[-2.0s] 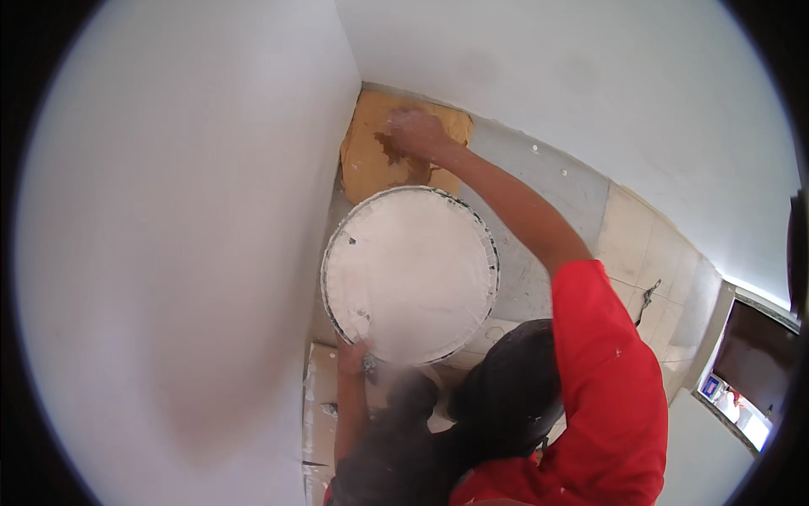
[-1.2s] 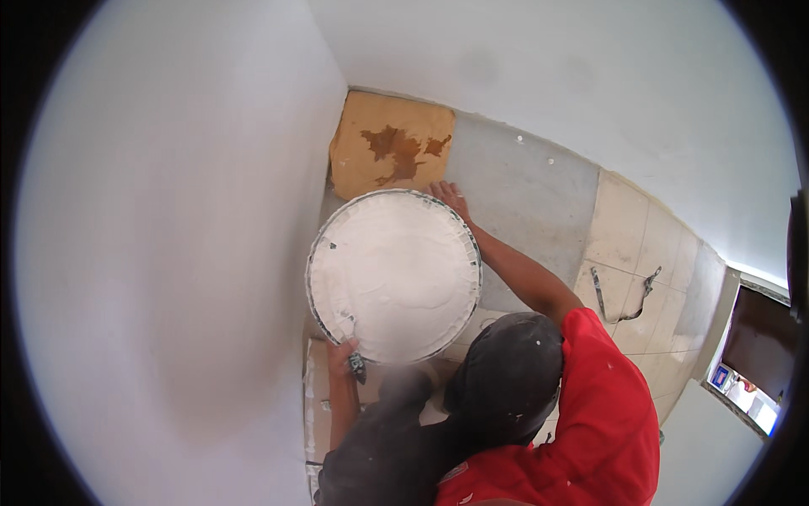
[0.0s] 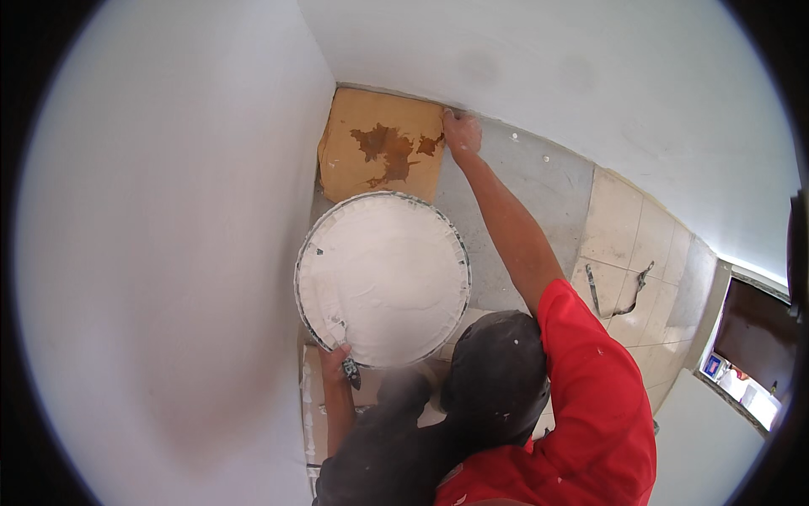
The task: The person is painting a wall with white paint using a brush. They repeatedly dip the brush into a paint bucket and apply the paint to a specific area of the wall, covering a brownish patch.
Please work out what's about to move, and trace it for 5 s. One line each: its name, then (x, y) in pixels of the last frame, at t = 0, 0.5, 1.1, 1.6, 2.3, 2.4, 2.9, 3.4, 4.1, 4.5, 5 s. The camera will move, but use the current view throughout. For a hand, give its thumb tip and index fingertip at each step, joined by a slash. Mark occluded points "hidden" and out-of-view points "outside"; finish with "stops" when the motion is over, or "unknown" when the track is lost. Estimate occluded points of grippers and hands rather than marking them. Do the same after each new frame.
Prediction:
round bucket lid with white paint: (383, 280) (386, 279) (386, 283) (383, 279) (384, 275) (380, 277) (376, 277) (383, 258) (394, 249) (386, 264) (383, 267)
paintbrush: (344, 344) (347, 344) (351, 350) (347, 346) (350, 341) (346, 347) (343, 343) (343, 314) (362, 349) (415, 292) (445, 298)
left hand: (348, 348)/(327, 316) (349, 349)/(331, 317) (355, 354)/(329, 323) (350, 350)/(332, 320) (350, 346)/(330, 317) (349, 353)/(330, 322) (337, 346)/(319, 317) (346, 324)/(327, 290) (310, 318)/(334, 268) (295, 331)/(319, 280) (293, 325)/(320, 279)
right hand: (449, 111)/(457, 123) (448, 110)/(461, 119) (354, 171)/(342, 140) (353, 141)/(355, 111) (368, 130)/(369, 119) (399, 135)/(407, 131) (433, 131)/(441, 133) (508, 167)/(517, 157) (398, 377)/(386, 379) (455, 293)/(451, 276) (486, 288)/(486, 288)

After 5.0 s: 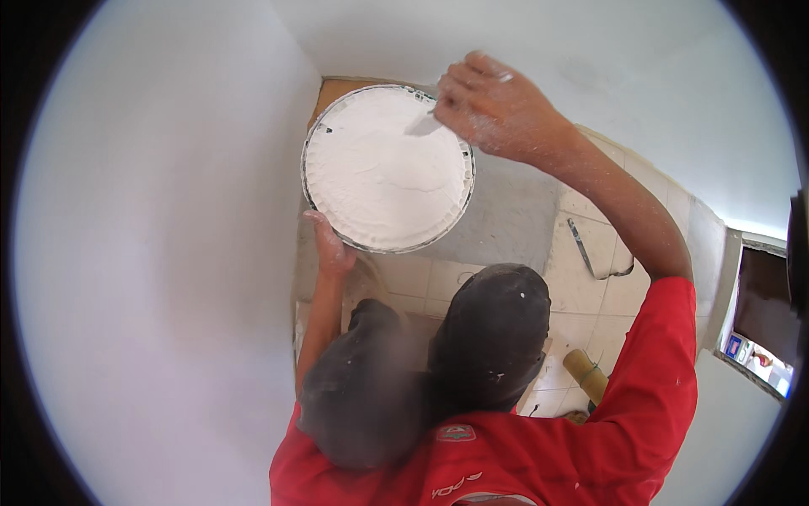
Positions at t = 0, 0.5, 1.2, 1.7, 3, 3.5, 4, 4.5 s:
round bucket lid with white paint: (388, 168) (388, 170) (390, 175) (392, 179) hidden (388, 188) (381, 188) hidden
paintbrush: (431, 121) (439, 127) (438, 114) (433, 105) (398, 59) (383, 63) (373, 68) (384, 64)
right hand: (463, 112)/(462, 109) (480, 113)/(480, 109) (467, 108)/(479, 115) (468, 105)/(465, 99) (415, 77)/(417, 86) (391, 78)/(395, 84) (381, 90)/(381, 90) (381, 78)/(383, 84)

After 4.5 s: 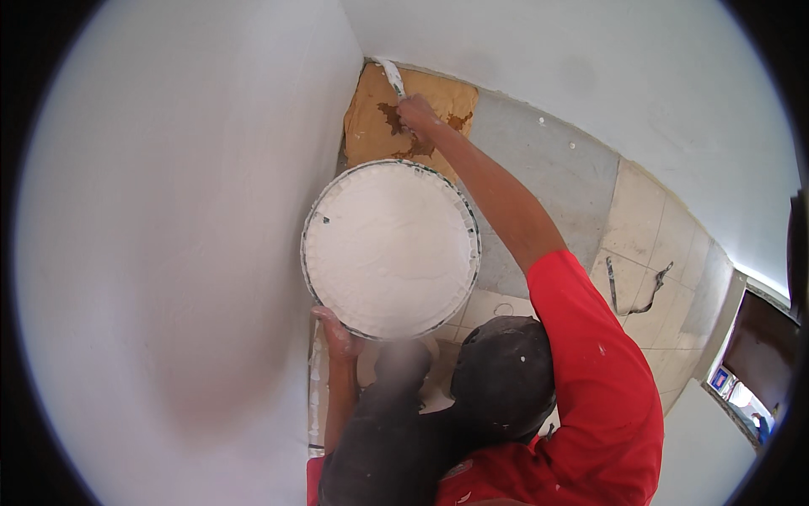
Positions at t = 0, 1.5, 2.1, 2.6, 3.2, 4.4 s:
round bucket lid with white paint: hidden (393, 250) (389, 249) (377, 259) hidden (384, 255)
paintbrush: (397, 85) (395, 84) (442, 93) (377, 95) (430, 89) (425, 85)
right hand: (393, 101)/(395, 109) (387, 100)/(385, 108) (435, 110)/(431, 113) (378, 116)/(376, 122) (419, 107)/(417, 111) (416, 100)/(417, 105)

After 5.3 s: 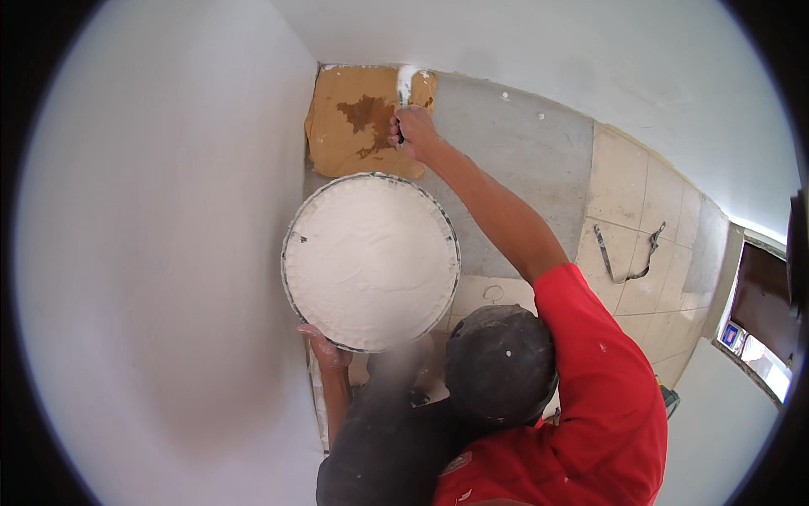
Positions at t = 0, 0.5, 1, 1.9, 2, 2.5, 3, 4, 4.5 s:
round bucket lid with white paint: (370, 263) (369, 264) (368, 263) (371, 268) (367, 266) (370, 263) (371, 263) (370, 264) (386, 252)
paintbrush: (403, 94) (400, 95) (419, 99) (402, 102) (376, 96) (377, 91) (349, 91) (417, 99) (402, 76)
right hand: (395, 110)/(396, 115) (392, 108)/(393, 116) (407, 111)/(407, 118) (395, 121)/(395, 128) (375, 113)/(377, 119) (368, 108)/(370, 116) (350, 122)/(353, 121) (405, 120)/(405, 127) (379, 104)/(383, 109)

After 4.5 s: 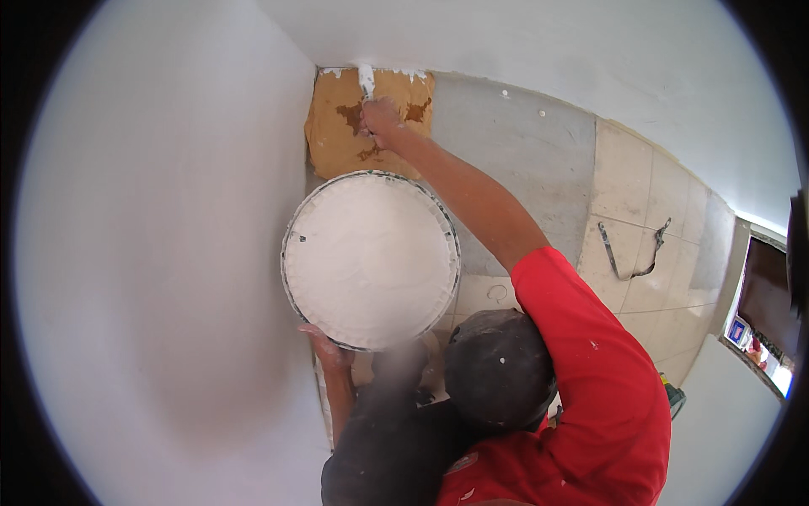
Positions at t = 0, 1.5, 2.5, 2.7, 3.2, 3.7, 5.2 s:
round bucket lid with white paint: (370, 261) (354, 272) stops
paintbrush: (368, 89) (383, 111) (415, 120) (406, 120) (419, 118) (487, 138) (520, 139)
stained brown cardboard sheet: (369, 123) (369, 123) (369, 123) (355, 135) (348, 137) (397, 149) (424, 146)
left hand: (293, 335)/(310, 301) (285, 343)/(303, 306) (288, 347)/(300, 312) (286, 347)/(301, 312) (283, 348)/(300, 314) (284, 345)/(301, 309) (282, 343)/(298, 307)
right hand: (349, 119)/(354, 123) (383, 157)/(386, 142) (399, 152)/(415, 150) (390, 153)/(407, 149) (395, 153)/(411, 150) (443, 168)/(459, 170) (484, 156)/(495, 161)

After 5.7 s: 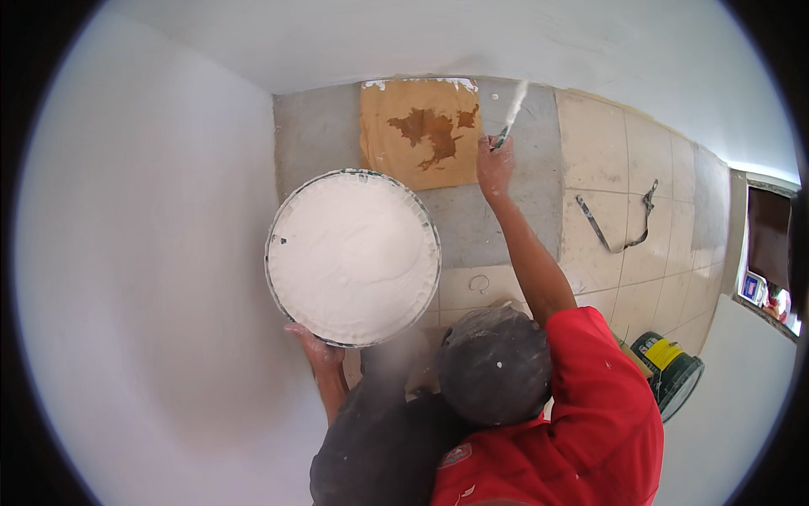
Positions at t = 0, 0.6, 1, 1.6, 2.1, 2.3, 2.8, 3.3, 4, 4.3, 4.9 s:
round bucket lid with white paint: (353, 258) (357, 247) (359, 242) (357, 240) (358, 240) (358, 239) (357, 239) (353, 244) (356, 242) (351, 249) (381, 256)
paintbrush: (512, 116) (426, 165) (392, 204) (403, 208) (423, 205) (424, 202) (417, 159) (407, 167) (410, 195) (410, 128) (440, 124)
stained brown cardboard sheet: (421, 133) (404, 155) stops
left hand: (284, 327)/(302, 292) (293, 316)/(313, 277) (290, 309)/(311, 267) (291, 308)/(308, 266) unknown
right hand: (483, 139)/(491, 144) (476, 167)/(472, 151) (441, 195)/(426, 190) (445, 194)/(449, 184) (460, 195)/(473, 198) (460, 204)/(468, 208) (452, 186)/(452, 192) (436, 184)/(438, 196) (445, 211)/(453, 208) (432, 151)/(437, 150) (463, 152)/(467, 155)

